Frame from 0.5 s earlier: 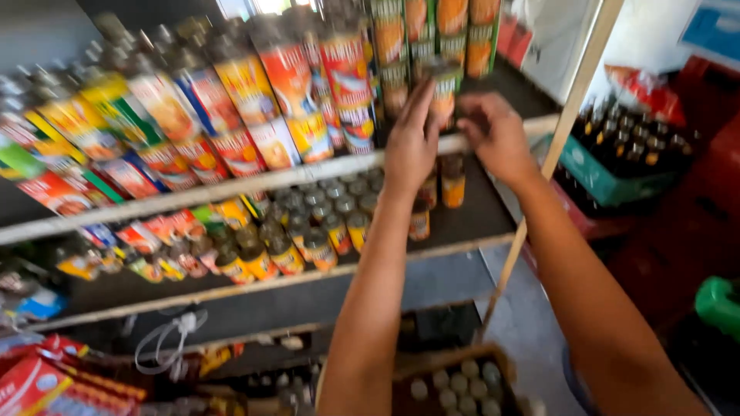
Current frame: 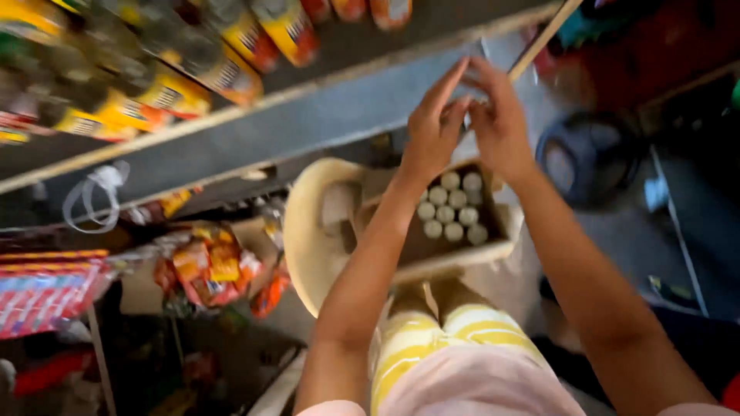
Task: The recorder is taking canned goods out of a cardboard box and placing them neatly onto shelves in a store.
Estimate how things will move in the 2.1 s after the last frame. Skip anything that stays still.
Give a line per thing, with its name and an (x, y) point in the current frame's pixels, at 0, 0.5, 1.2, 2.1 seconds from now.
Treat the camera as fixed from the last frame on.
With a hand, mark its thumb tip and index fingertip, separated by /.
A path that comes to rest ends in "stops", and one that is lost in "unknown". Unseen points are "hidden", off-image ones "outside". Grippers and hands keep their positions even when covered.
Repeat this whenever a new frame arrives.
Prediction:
green-and-orange labeled tin can: hidden (402, 162) (419, 178) outside
left hand: (464, 99)/(461, 63) (405, 171)/(403, 162) (413, 188)/(407, 168) (581, 19)/outside
right hand: (475, 108)/(474, 67) (414, 176)/(412, 159) (418, 185)/(425, 162) outside

